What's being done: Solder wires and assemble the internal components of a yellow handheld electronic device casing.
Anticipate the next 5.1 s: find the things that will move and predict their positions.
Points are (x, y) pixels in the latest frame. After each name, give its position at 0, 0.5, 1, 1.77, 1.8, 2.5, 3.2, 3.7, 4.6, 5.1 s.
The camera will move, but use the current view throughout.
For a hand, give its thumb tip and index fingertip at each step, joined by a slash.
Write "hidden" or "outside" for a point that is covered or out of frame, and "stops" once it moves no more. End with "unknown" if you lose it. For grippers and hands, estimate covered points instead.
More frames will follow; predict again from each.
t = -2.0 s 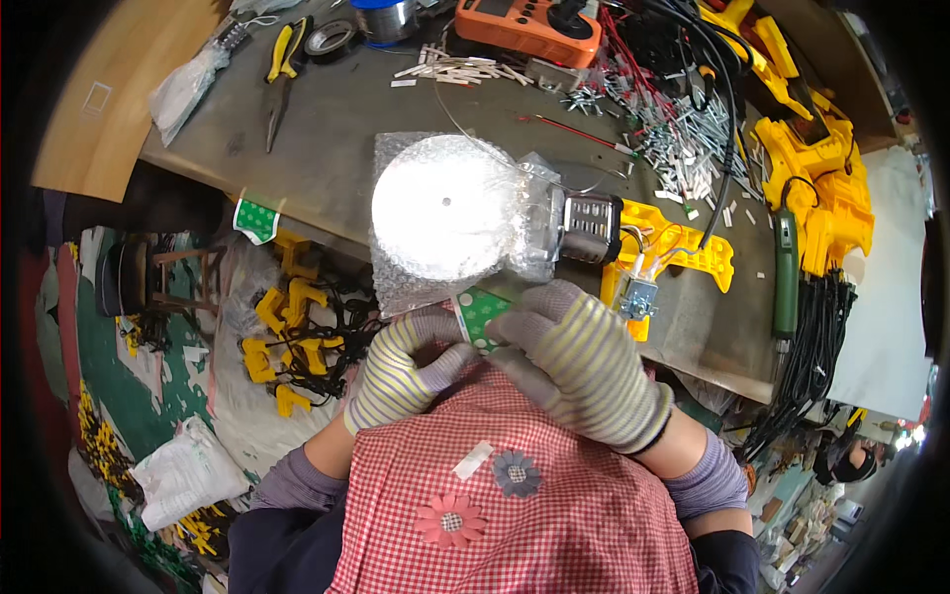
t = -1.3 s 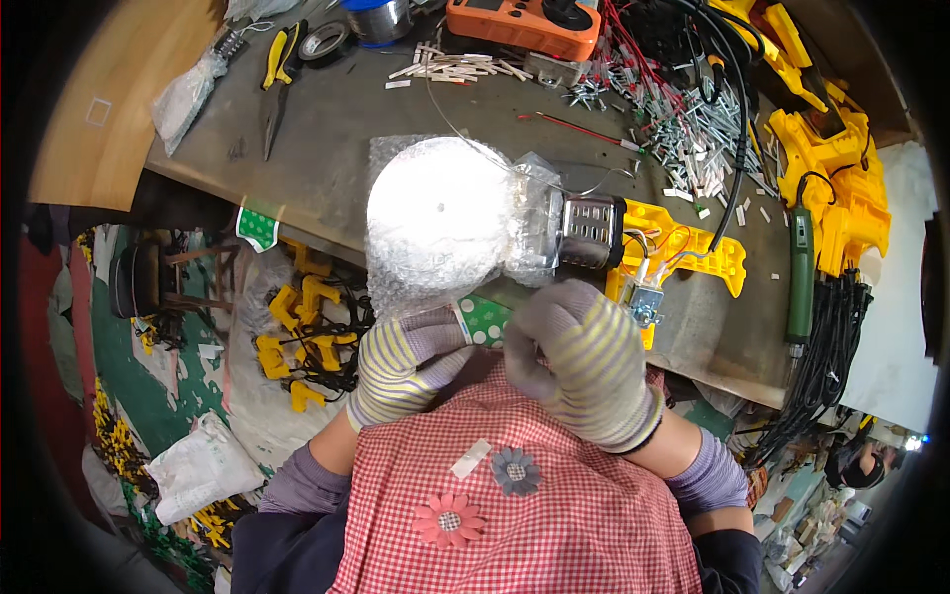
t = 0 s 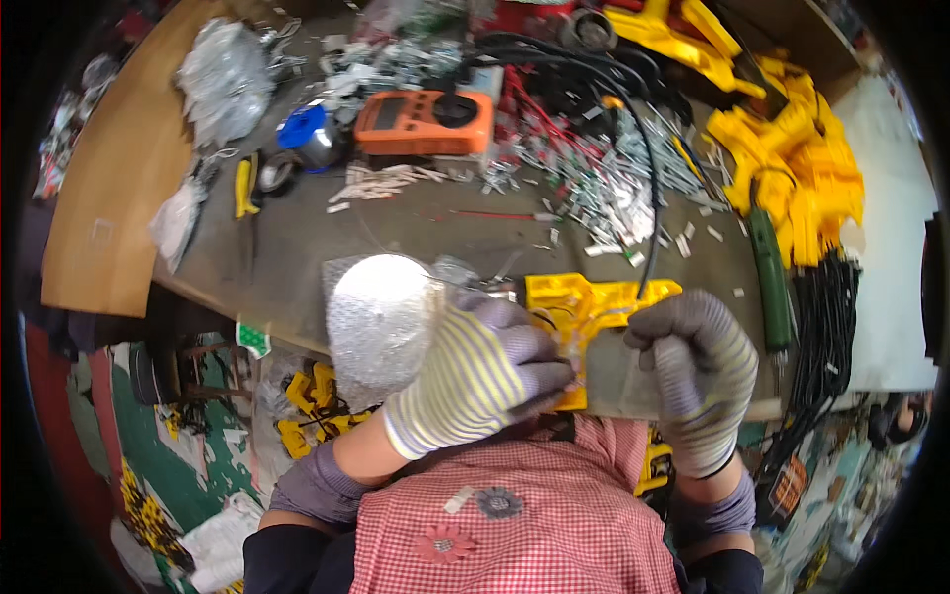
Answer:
yellow heating tool with bubble-wrapped round plate: (531, 301) (507, 311) (478, 333) (549, 318) (546, 317) (547, 312) (534, 332) (474, 322) stops
bundled black power cord: (572, 67) (547, 20) (715, 192) (745, 260) (746, 259) (745, 251) (737, 260) stops
left hand: (551, 398)/(562, 378) (490, 352)/(488, 272) (456, 368)/(481, 293) (534, 375)/(570, 344) (531, 372)/(569, 341) (535, 376)/(557, 329) (546, 350)/(553, 293) (482, 412)/(488, 400) (526, 421)/(532, 376) (526, 421)/(525, 383)
right hand: (660, 338)/(644, 327) (477, 90)/(442, 29) (734, 221)/(723, 177) (680, 356)/(681, 335) (680, 354)/(680, 334) (650, 351)/(663, 313) (570, 334)/(574, 314) (552, 419)/(552, 397) (573, 354)/(574, 321) (557, 341)/(561, 292)

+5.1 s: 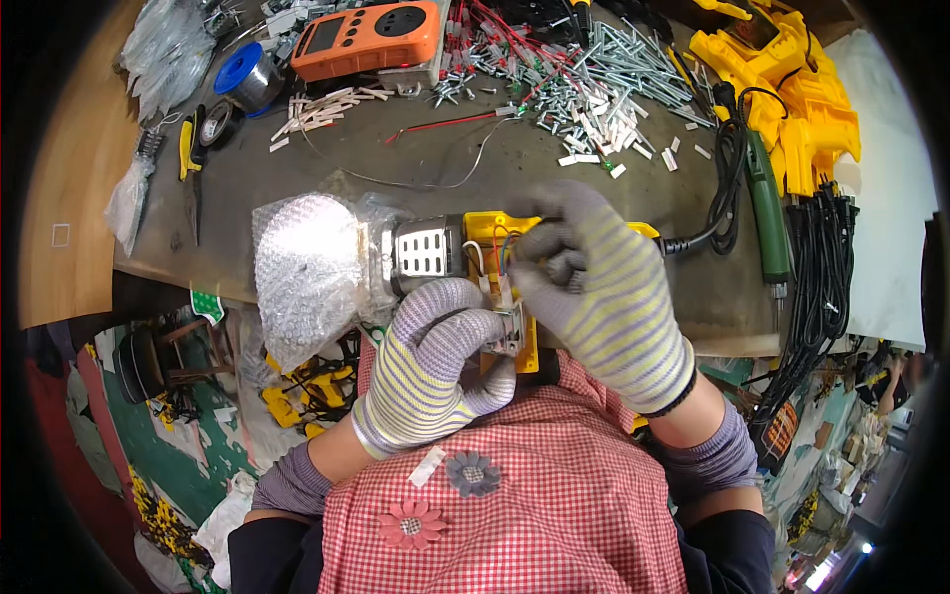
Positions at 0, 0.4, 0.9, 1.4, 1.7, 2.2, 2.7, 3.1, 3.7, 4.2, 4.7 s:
yellow heating tool with bubble-wrapped round plate: (429, 252) (434, 255) (434, 255) (433, 246) (433, 246) (433, 246) (433, 246) (423, 254) (432, 258) (434, 260) (422, 272)
left hand: (503, 363)/(497, 319) (502, 371)/(516, 314) (504, 372)/(514, 318) (491, 377)/(474, 327) (492, 376)/(494, 352) (444, 361)/(472, 328) (526, 318)/(520, 304) (490, 389)/(485, 323) (492, 377)/(498, 326) (495, 371)/(500, 317) (488, 369)/(491, 326)
right hand: (531, 268)/(532, 211) (561, 340)/(558, 287) (555, 327)/(546, 272) (522, 335)/(504, 294) (531, 339)/(521, 288) (527, 352)/(520, 328) (518, 347)/(527, 235) (525, 362)/(509, 256) (502, 262)/(499, 230) (495, 253)/(493, 225) (485, 270)/(490, 259)

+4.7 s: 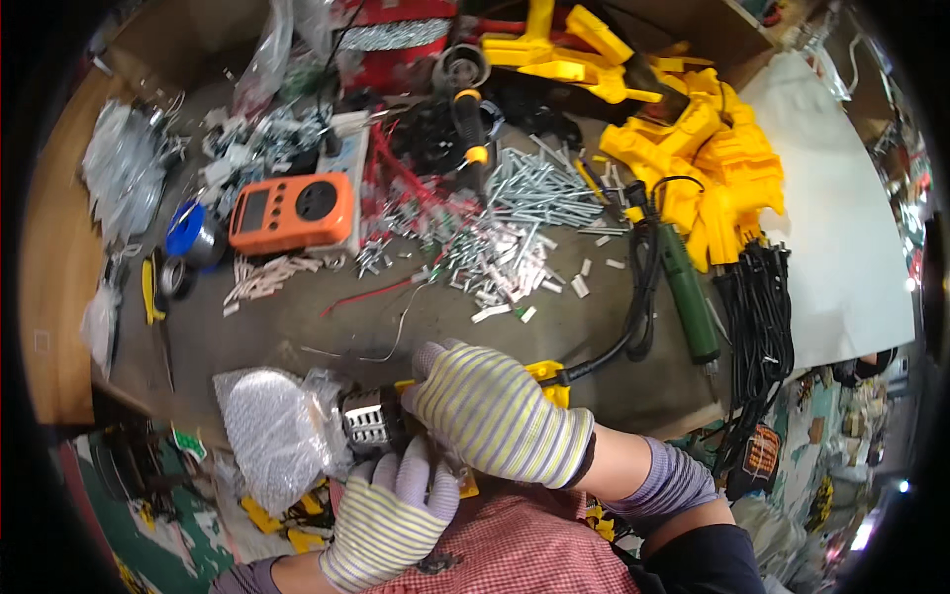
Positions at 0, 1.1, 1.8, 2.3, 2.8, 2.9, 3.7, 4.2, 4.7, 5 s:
yellow heating tool with bubble-wrapped round plate: (371, 420) (368, 419) (363, 413) (357, 409) (367, 405) (369, 404) (368, 415) (379, 409) (293, 405) (285, 410)
yellow casing cover half: hidden (699, 114) (690, 100) (623, 305) (717, 314) (707, 318) (479, 410) (466, 401) (460, 389) (444, 388)
left hand: (441, 489)/(436, 457) (432, 482)/(435, 452) (434, 491)/(434, 450) (431, 495)/(429, 450) (440, 475)/(434, 448) (439, 472)/(433, 446) (436, 498)/(412, 434) (419, 530)/(399, 441) (439, 484)/(442, 352) (443, 493)/(441, 352)
right hand: (423, 416)/(427, 404) (691, 108)/(716, 94) (732, 106)/(743, 92) (671, 355)/(689, 333) (684, 326)/(661, 285) (660, 345)/(630, 289) (481, 480)/(493, 353) (456, 455)/(482, 343) (486, 355)/(508, 322) (487, 323)/(502, 314)

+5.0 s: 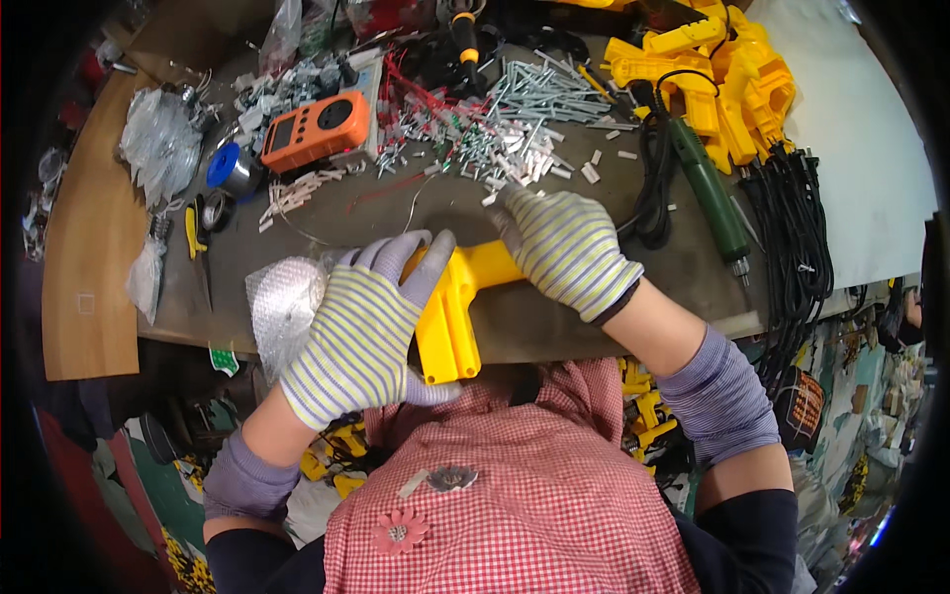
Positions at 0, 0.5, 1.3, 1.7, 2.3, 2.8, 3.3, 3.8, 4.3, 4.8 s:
yellow heating tool with bubble-wrapped round plate: (303, 301) (371, 289) (369, 294) (369, 294) (369, 294) (369, 294) (369, 294) (369, 294) (378, 306) (376, 292)
yellow casing cover half: (460, 290) (522, 271) (464, 298) (464, 298) (464, 298) (464, 298) (464, 298) (464, 298) (465, 292) (463, 289)
long silver screw: hidden hidden (482, 164) (452, 240) (464, 250) stops
long silver screw: hidden hidden hidden (489, 294) (470, 292) stops
left hand: (454, 390)/(445, 236) (544, 337)/(541, 219) (483, 196)/(472, 170) (437, 223)/(452, 216) (462, 226)/(465, 205) (436, 192)/(432, 174) (418, 266)/(428, 245) (469, 188)/(460, 188) (418, 252)/(413, 234) (425, 410)/(445, 395)
right hand: (495, 219)/(512, 213) (538, 180)/(533, 160) (507, 206)/(516, 177) (537, 309)/(532, 294) (538, 204)/(519, 188) (500, 175)/(478, 141) (500, 165)/(492, 154) (552, 211)/(539, 193) (563, 244)/(543, 226) (564, 235)/(533, 224)

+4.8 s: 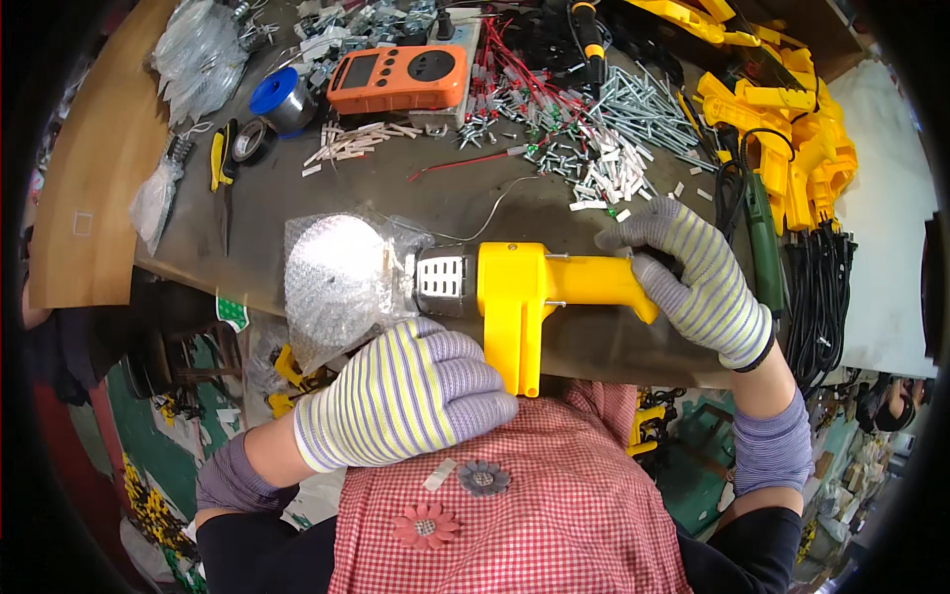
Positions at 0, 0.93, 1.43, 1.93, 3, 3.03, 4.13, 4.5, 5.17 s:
yellow heating tool with bubble-wrapped round plate: (444, 279) (460, 285) (434, 273) (434, 273) (436, 277) (436, 279) (454, 281) (478, 241) (483, 238)
yellow casing cover half: (531, 291) (544, 295) (530, 287) (530, 287) (604, 278) (603, 279) (629, 283) (572, 319) (562, 331)
green electric screwdriver: (764, 245) (764, 245) (764, 245) (771, 242) (832, 247) (830, 254) (796, 237) outside (475, 516)
left hand: (473, 415)/(500, 404) (490, 158)/(483, 161) (485, 379)/(497, 351) (510, 420)/(543, 404) (578, 307)/(572, 263) (578, 308)/(571, 264) (593, 301)/(578, 270) (621, 246)/(599, 220) (631, 242)/(605, 217)
right hand: (648, 263)/(622, 244) (660, 313)/(659, 295) (780, 263)/(803, 230) (756, 278)/(784, 244) (778, 328)/(739, 212) (772, 335)/(737, 219) (735, 242)/(744, 169) (765, 523)/(774, 182) (579, 567)/(567, 367)

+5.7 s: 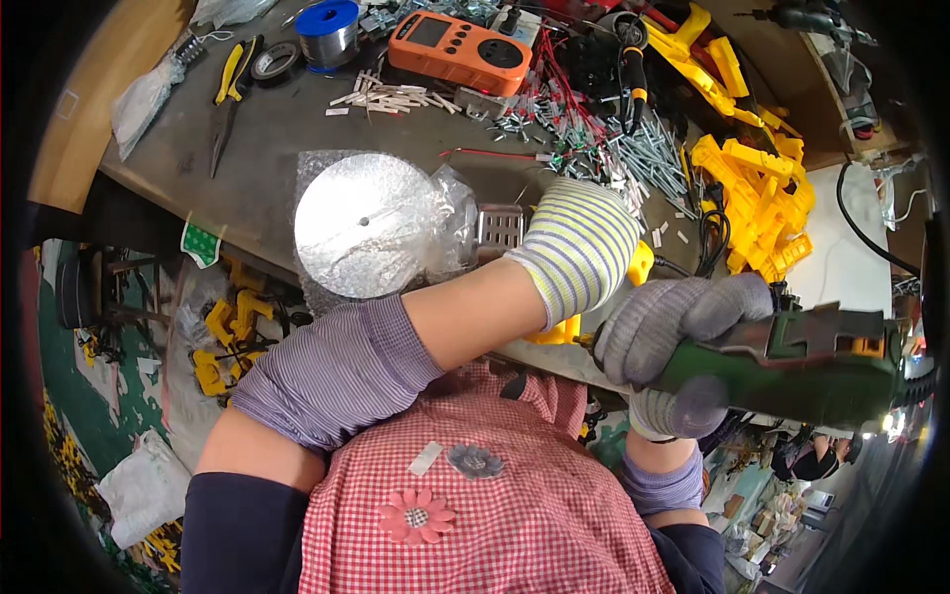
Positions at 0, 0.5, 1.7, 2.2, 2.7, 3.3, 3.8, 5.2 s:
yellow heating tool with bubble-wrapped round plate: (502, 230) (486, 247) (470, 275) (469, 285) (475, 293) (464, 313) (452, 304) (477, 295)
yellow casing cover half: (564, 327) (548, 344) (546, 291) (548, 288) (550, 290) (541, 317) (536, 315) (547, 311)
green electric screwdriver: (760, 368) (770, 386) (679, 331) (673, 314) (676, 325) (702, 338) (695, 306) (773, 185)
left hand: (607, 254)/(596, 246) (610, 285)/(599, 266) (477, 316)/(503, 228) (462, 315)/(522, 236) (469, 317)/(538, 239) (469, 342)/(519, 256) (459, 344)/(496, 249) (485, 331)/(518, 254)
right hand: (704, 400)/(698, 309) (788, 320)/(755, 280) (749, 338)/(733, 315) (743, 308)/(720, 290) (756, 315)/(731, 298) (777, 329)/(757, 293) (770, 304)/(747, 277) (696, 226)/(671, 144)

